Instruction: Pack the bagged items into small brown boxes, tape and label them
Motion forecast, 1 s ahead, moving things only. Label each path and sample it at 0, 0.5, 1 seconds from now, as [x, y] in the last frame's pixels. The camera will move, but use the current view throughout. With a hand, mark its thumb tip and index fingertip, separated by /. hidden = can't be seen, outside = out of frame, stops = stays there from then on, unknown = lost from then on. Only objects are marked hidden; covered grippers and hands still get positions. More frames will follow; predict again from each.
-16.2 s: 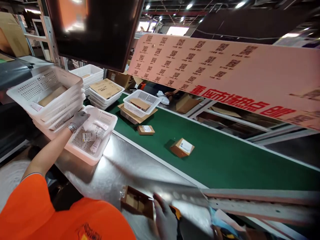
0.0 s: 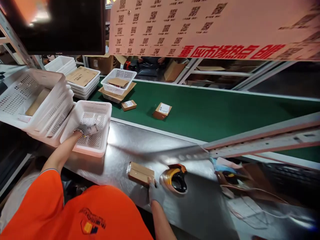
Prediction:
small brown cardboard box: [141, 174] [144, 172] [147, 170]
white shipping label: hidden [137, 170] [154, 204]
right hand: [150, 177]/[150, 178] [153, 167]/[154, 168] [156, 202]/[157, 206]

